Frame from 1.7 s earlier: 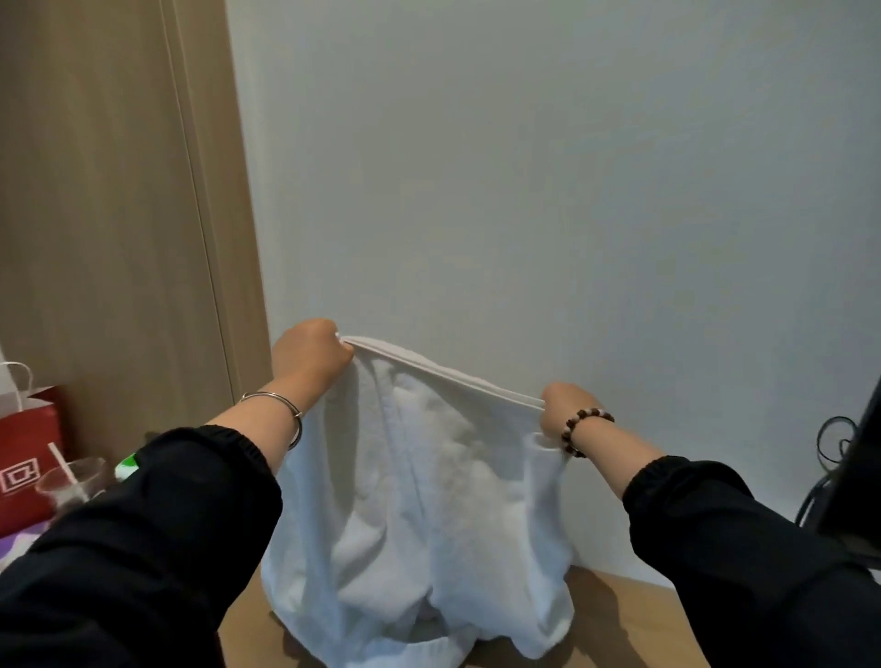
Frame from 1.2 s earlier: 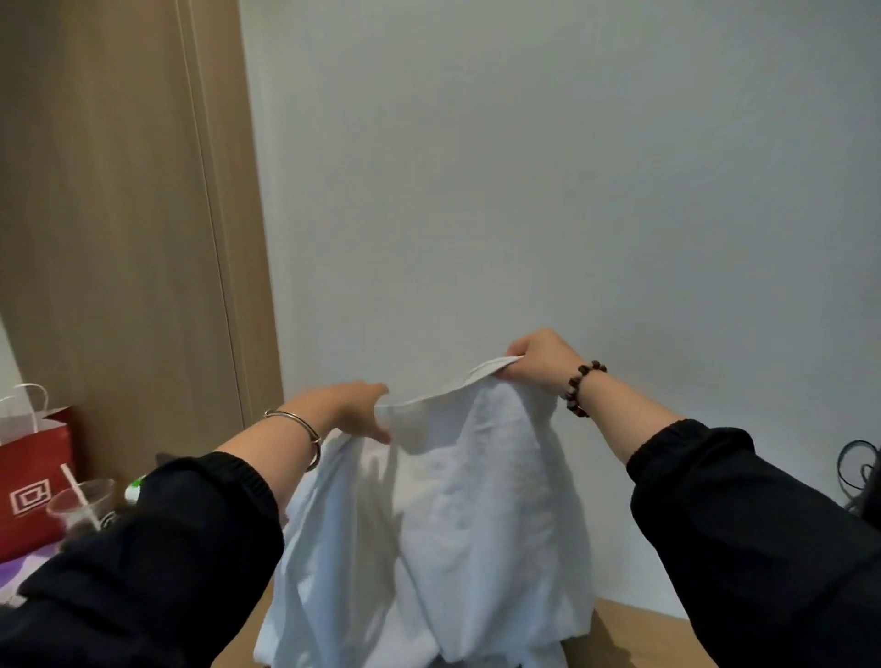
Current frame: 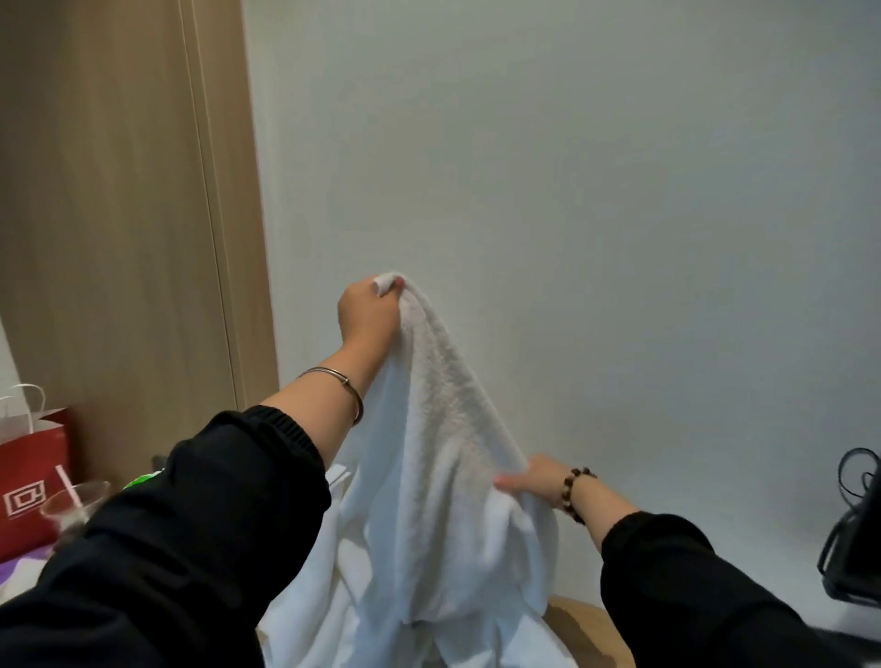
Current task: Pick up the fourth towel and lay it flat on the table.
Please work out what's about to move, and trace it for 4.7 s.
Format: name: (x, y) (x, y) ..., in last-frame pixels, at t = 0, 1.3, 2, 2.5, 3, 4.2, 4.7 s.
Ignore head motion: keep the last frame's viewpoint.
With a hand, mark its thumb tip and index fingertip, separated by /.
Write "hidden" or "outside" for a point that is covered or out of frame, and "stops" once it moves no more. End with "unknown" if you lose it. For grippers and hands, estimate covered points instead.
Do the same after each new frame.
white bath towel: (427, 516) (470, 442) (455, 557) (395, 563) outside outside outside
left hand: (394, 280)/(401, 282) (465, 307)/(462, 292) (304, 414)/(295, 408) (247, 352)/(256, 340) outside (258, 567)/(272, 565) (350, 491)/(343, 465)
right hand: (478, 477)/(502, 485) (473, 268)/(491, 281) (585, 403)/(576, 421) (535, 352)/(519, 329) unknown

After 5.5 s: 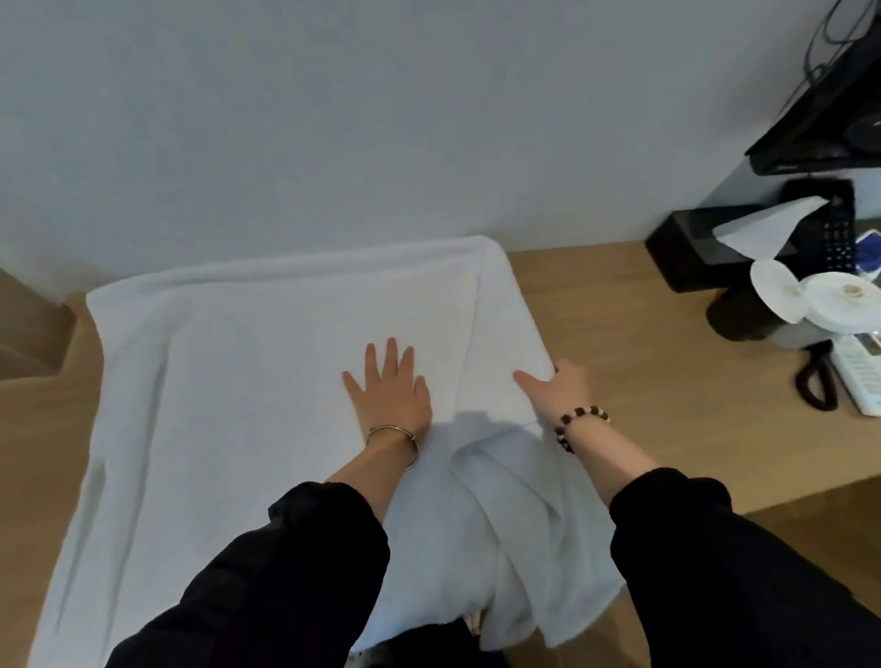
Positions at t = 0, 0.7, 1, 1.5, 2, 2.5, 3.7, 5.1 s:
white bath towel: (310, 448) (354, 428) (347, 434) (327, 438) (332, 434) (348, 423) (365, 439) (408, 420)
left hand: (412, 377)/(406, 341) (432, 380)/(419, 338) (430, 380)/(417, 338) (412, 362)/(401, 344) (459, 366)/(451, 329) (464, 365)/(451, 327) (540, 460)/(529, 397) (541, 461)/(528, 399)
right hand: (512, 369)/(538, 378) (582, 303)/(594, 258) (567, 357)/(607, 345) (553, 356)/(593, 348) (599, 309)/(611, 315) (587, 252)/(601, 253) (647, 439)/(636, 458) (617, 551)/(601, 522)

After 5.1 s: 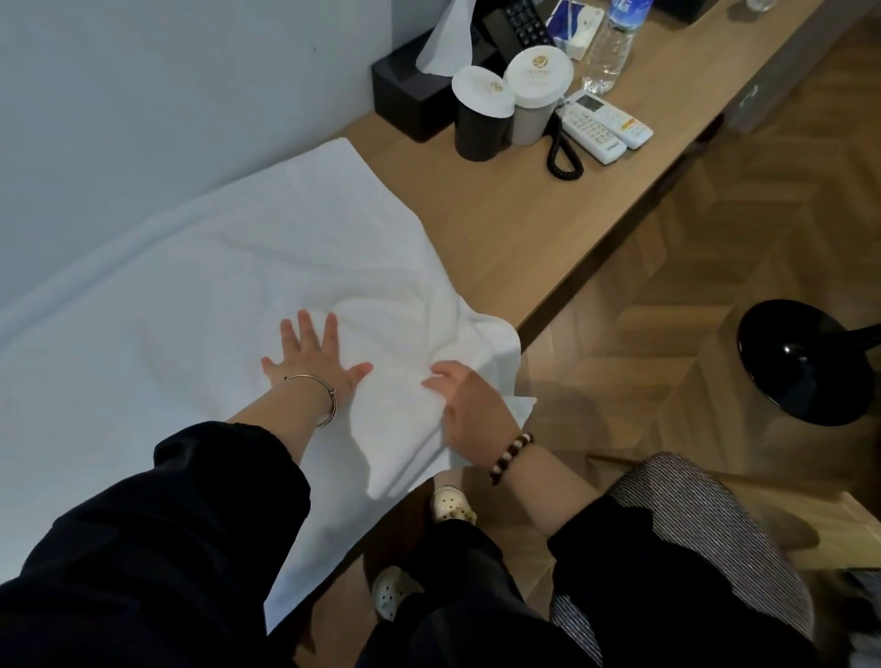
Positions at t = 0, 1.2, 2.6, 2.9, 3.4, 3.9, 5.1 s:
white bath towel: (193, 406) (190, 399) (218, 383) (218, 386) (216, 387) (215, 378) (237, 368)
left hand: (365, 360)/(327, 315) (365, 360)/(329, 314) (306, 286)/(273, 253) (307, 287)/(275, 253) (307, 287)/(275, 253) (308, 288)/(276, 254) (429, 311)/(416, 285)
right hand: (444, 390)/(428, 376) (448, 352)/(465, 350) (417, 192)/(423, 206) (378, 157)/(392, 186) (374, 189)/(392, 194) (391, 229)/(386, 199) (499, 313)/(505, 318)

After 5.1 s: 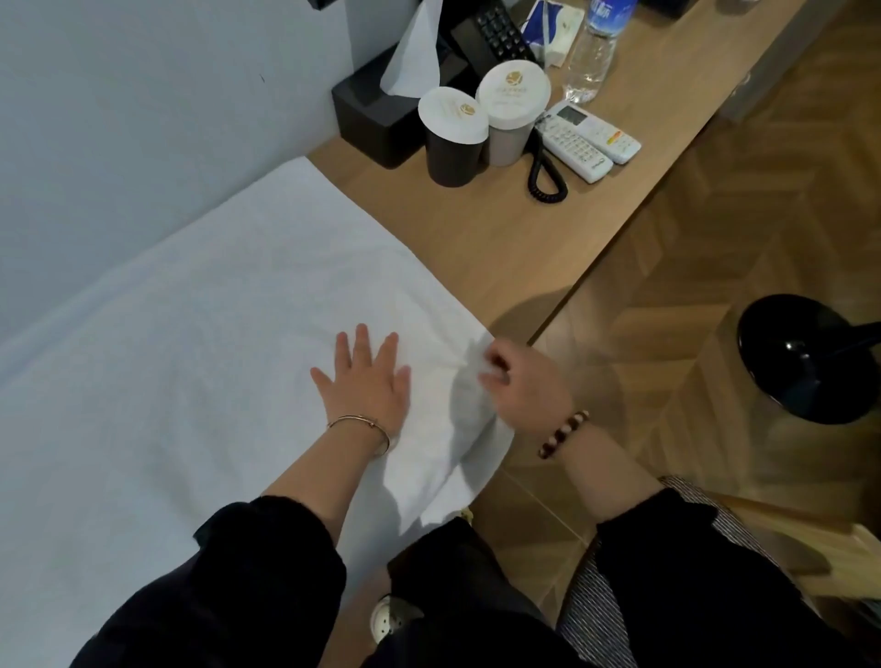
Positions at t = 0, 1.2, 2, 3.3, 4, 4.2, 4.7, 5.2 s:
white bath towel: (186, 455) (194, 450) (193, 455) (161, 480) (157, 491) (163, 488) (173, 491) (183, 485)
left hand: (404, 364)/(390, 332) (323, 394)/(301, 352) (325, 394)/(302, 352) (304, 388)/(298, 352) (221, 368)/(183, 333) (225, 370)/(189, 335) (230, 382)/(201, 345) (233, 379)/(197, 343)
right hand: (479, 367)/(486, 373) (518, 348)/(523, 362) (479, 402)/(487, 399) (389, 311)/(389, 273) (272, 256)/(270, 230) (285, 249)/(286, 212) (288, 230)/(281, 199) (328, 187)/(328, 190)

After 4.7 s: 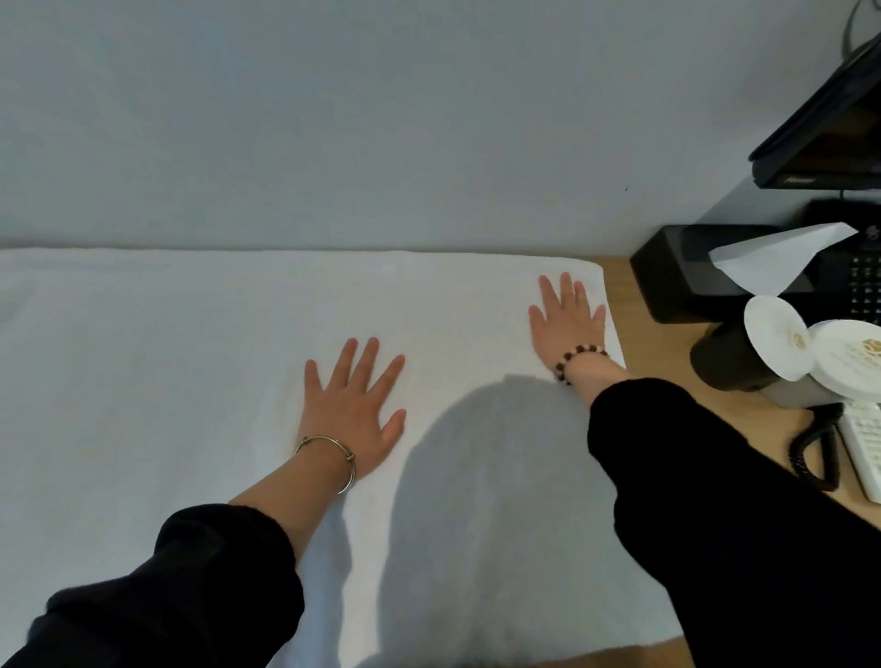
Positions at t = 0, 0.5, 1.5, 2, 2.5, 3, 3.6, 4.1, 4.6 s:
white bath towel: (282, 448) (291, 447) (292, 438) (286, 443) (293, 456) (238, 443) (202, 434) (230, 431) (214, 429)
left hand: (400, 406)/(398, 350) (401, 402)/(398, 347) (401, 405)/(398, 348) (400, 406)/(395, 347) (213, 379)/(200, 336) (31, 395)/(1, 349) outside/(7, 348) (105, 339)/(97, 290) (7, 411)/outside
right hand: (532, 308)/(544, 278) (593, 298)/(588, 299) (583, 275)/(603, 264) (495, 306)/(512, 269) (291, 345)/(312, 303) (176, 356)/(197, 309) (125, 371)/(136, 324) (153, 356)/(157, 307) (154, 356)/(161, 306)

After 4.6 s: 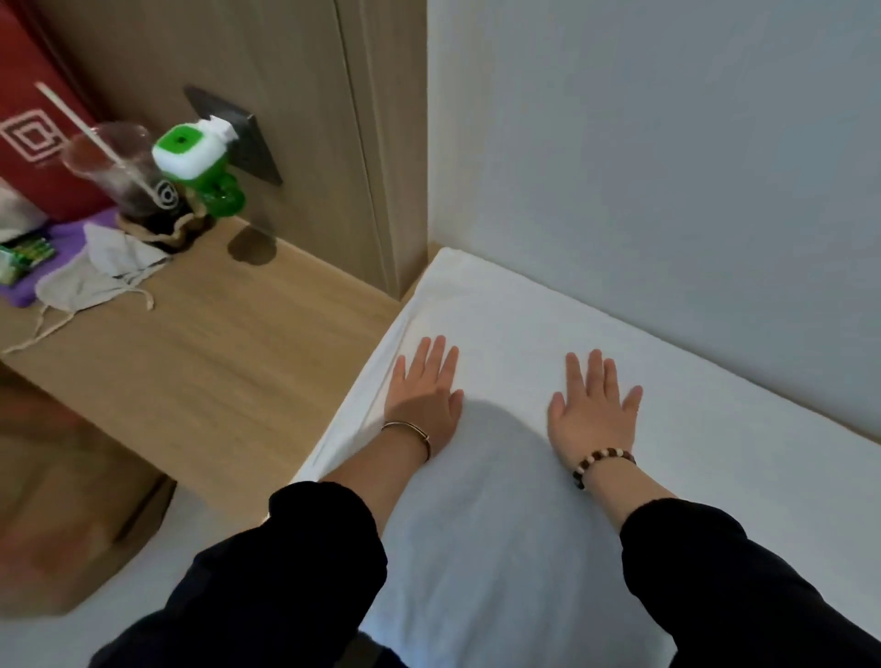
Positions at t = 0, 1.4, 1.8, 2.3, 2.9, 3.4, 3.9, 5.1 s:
white bath towel: (599, 489) (467, 507) (463, 500) (467, 507) (469, 519) (451, 507) (454, 493) (501, 463)
left hand: (457, 384)/(453, 341) (285, 556)/(287, 552) (248, 553)/(258, 542) (215, 567)/(223, 560) (270, 575)/(279, 569) (217, 561)/(227, 569) (232, 548)/(245, 539) (336, 432)/(321, 388)
right hand: (562, 394)/(578, 354) (294, 465)/(299, 468) (298, 447)/(291, 466) (279, 444)/(285, 447) (302, 485)/(306, 491) (262, 468)/(281, 472) (254, 471)/(291, 457) (422, 315)/(418, 282)

